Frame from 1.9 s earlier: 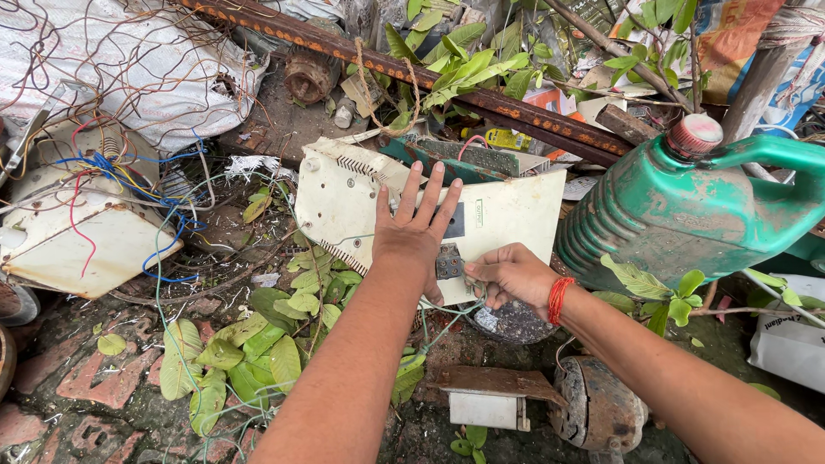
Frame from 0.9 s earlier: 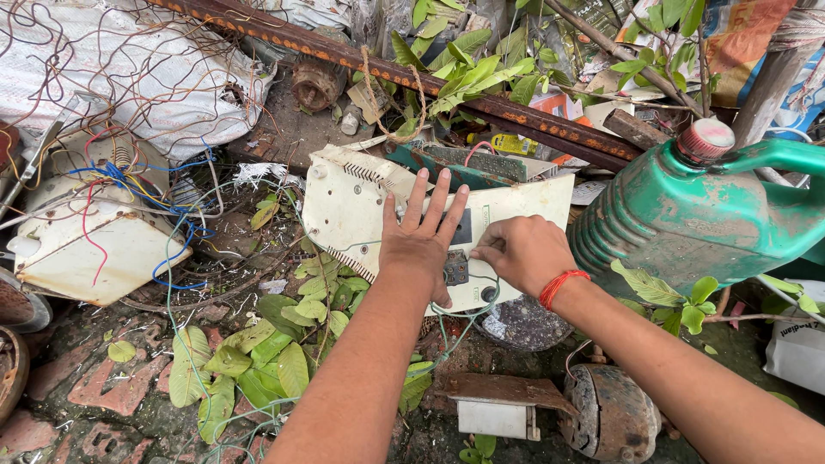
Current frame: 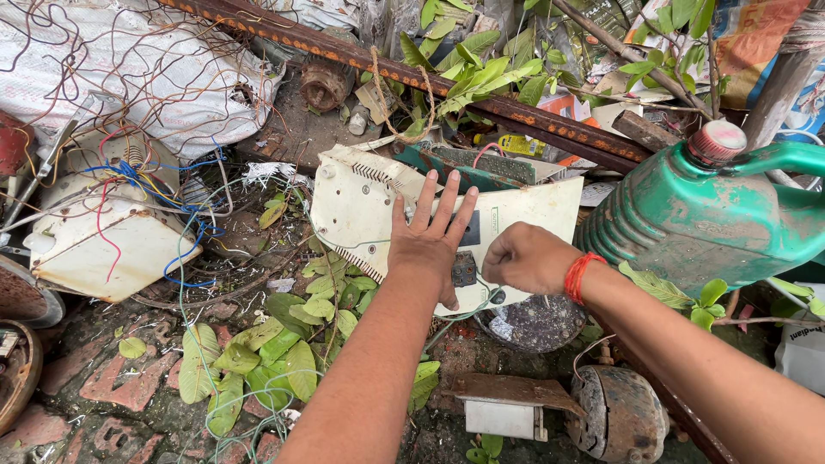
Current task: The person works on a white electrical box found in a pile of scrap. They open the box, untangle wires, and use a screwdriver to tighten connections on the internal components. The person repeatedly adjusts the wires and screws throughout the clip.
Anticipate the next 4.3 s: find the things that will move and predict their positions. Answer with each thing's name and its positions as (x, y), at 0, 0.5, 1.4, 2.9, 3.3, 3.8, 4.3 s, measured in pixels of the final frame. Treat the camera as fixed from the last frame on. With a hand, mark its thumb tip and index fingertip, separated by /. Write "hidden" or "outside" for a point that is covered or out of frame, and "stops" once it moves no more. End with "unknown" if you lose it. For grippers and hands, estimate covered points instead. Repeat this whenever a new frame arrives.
right hand: (490, 277)/(490, 277) (497, 264)/(509, 270) (498, 260)/(506, 262) (480, 242)/(488, 247) (494, 277)/(508, 279) (487, 248)/(492, 259) (492, 279)/(501, 292)

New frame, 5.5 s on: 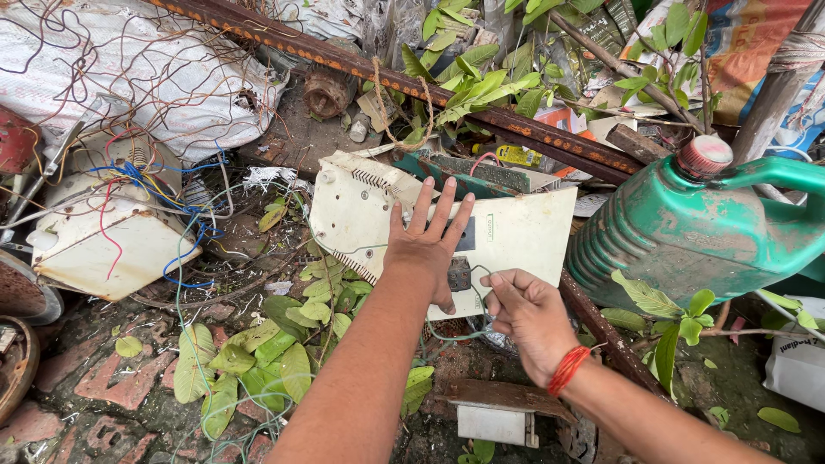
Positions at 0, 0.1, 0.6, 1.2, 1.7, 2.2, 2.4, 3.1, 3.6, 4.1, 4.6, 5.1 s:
long thin green wire: (469, 334) (493, 357) (511, 340) (495, 338) (484, 333) (466, 315) (467, 320) (456, 319) (453, 326) (466, 334) (464, 313) (460, 322)
right hand: (492, 276)/(481, 286) (500, 301)/(496, 312) (496, 274)/(501, 268) (496, 268)/(506, 267) (512, 295)/(501, 295) (485, 251)/(492, 251) (497, 263)/(510, 265) (487, 249)/(494, 255) (492, 284)/(491, 283) (491, 288)/(505, 293) (482, 244)/(489, 251) (481, 284)/(490, 289)

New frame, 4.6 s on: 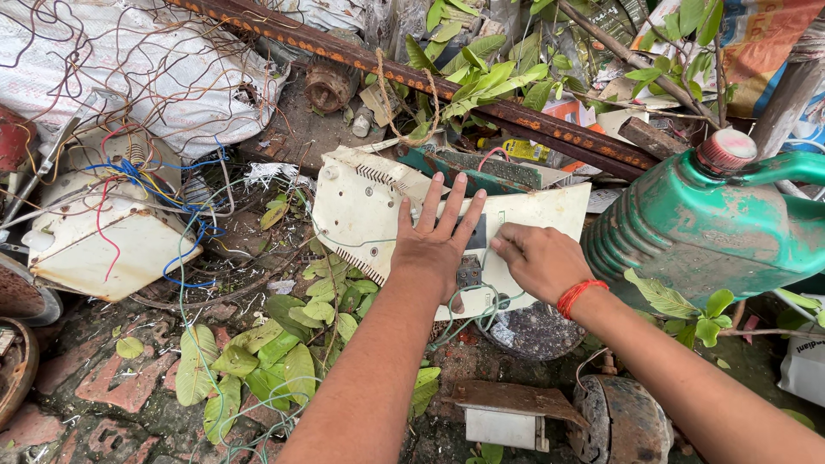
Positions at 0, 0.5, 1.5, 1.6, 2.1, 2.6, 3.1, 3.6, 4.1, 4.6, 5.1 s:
long thin green wire: (474, 313) (470, 323) (474, 323) (477, 323) (481, 332) (479, 321) (476, 312) (473, 319) stops
left hand: (454, 314)/(484, 191) (456, 321)/(483, 196) (455, 315)/(482, 195) (463, 313)/(485, 194) (472, 311)/(486, 195) stops
right hand: (494, 242)/(500, 249) (492, 284)/(501, 288) (512, 265)/(525, 270) (509, 298)/(516, 297) (511, 275)/(517, 269) (503, 295)/(507, 293) (492, 262)/(489, 267) (489, 253)/(502, 255) (505, 287)/(506, 283) (497, 302)/(494, 301) (514, 297)/(524, 289)

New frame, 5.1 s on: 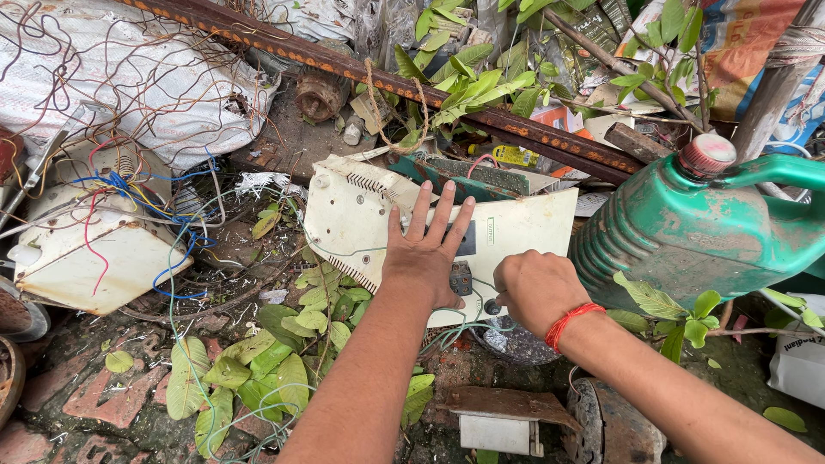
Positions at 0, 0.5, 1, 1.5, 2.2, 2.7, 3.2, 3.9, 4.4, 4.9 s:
white plastic electrical box: (440, 241) (440, 242) (440, 240) (439, 240) (441, 246) (444, 256) (440, 257) (462, 251) (469, 261) (438, 256)
long thin green wire: (459, 329) (460, 327) (460, 317) (456, 340) (453, 330) (448, 347) (464, 351) (486, 372) (546, 376) (524, 374)
left hand: (459, 319)/(472, 203) (459, 318)/(472, 203) (458, 316)/(471, 202) (461, 316)/(471, 202) (448, 318)/(465, 204) (425, 332)/(458, 229) (444, 313)/(443, 215) (485, 217)/(460, 226) (481, 220)/(466, 230) (488, 221)/(461, 210)
right hand: (501, 301)/(511, 294) (509, 296)/(509, 294) (477, 273)/(476, 285) (494, 303)/(494, 303) (494, 290)/(500, 298) (476, 296)/(481, 314) (488, 251)/(487, 288) (478, 250)/(479, 304) (493, 268)/(485, 322) (533, 245)/(521, 300)

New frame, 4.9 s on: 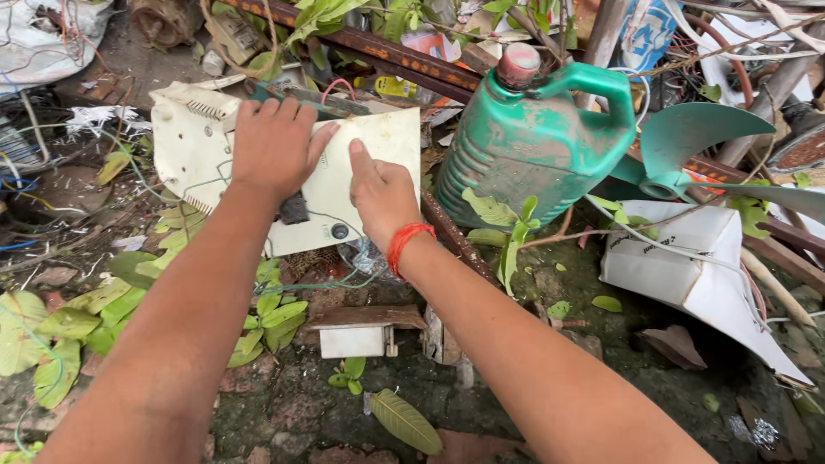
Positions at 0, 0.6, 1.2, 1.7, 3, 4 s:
long thin green wire: (357, 264) (334, 258) (341, 277) (379, 273) (324, 236) (379, 285)
left hand: (332, 129)/(308, 120) (294, 160)/(290, 119) (285, 193)/(295, 143) (289, 191)/(300, 141) (309, 141)/(294, 117) (314, 140)/(297, 114)
right hand: (358, 144)/(355, 200) (324, 170)/(342, 201) (347, 243)/(372, 202) (384, 238)/(367, 210) (319, 170)/(304, 184) (341, 256)/(368, 282)

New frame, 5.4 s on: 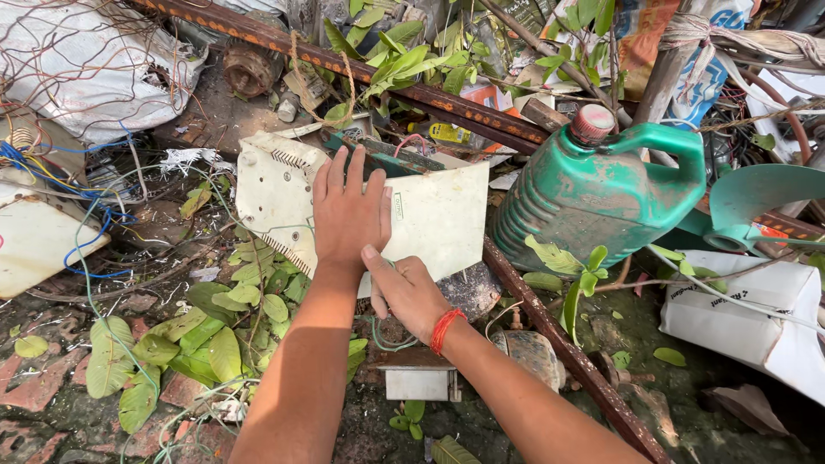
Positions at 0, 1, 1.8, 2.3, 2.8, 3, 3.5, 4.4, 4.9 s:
white plastic electrical box: (362, 210) (369, 213) (358, 182) (355, 198) (361, 209) (366, 210) (365, 219) (364, 212) (364, 212)
long thin green wire: (389, 338) (378, 349) (428, 313) (401, 252) (346, 262) (342, 263) (326, 199) (316, 252) (292, 270)
left hand: (388, 189)/(379, 177) (409, 177)/(382, 178) (405, 168)/(385, 166) (386, 171)/(369, 170) (375, 192)/(373, 167) (361, 193)/(357, 176) (354, 217)/(337, 203) (310, 221)/(300, 195) (325, 227)/(315, 233)
right hand: (368, 249)/(387, 313) (368, 248)/(382, 310) (426, 231)/(439, 286) (399, 180)/(403, 237) (380, 150)/(402, 199) (368, 128)/(394, 183) (288, 79)/(297, 146) (346, 173)/(358, 169) (350, 181)/(357, 174)

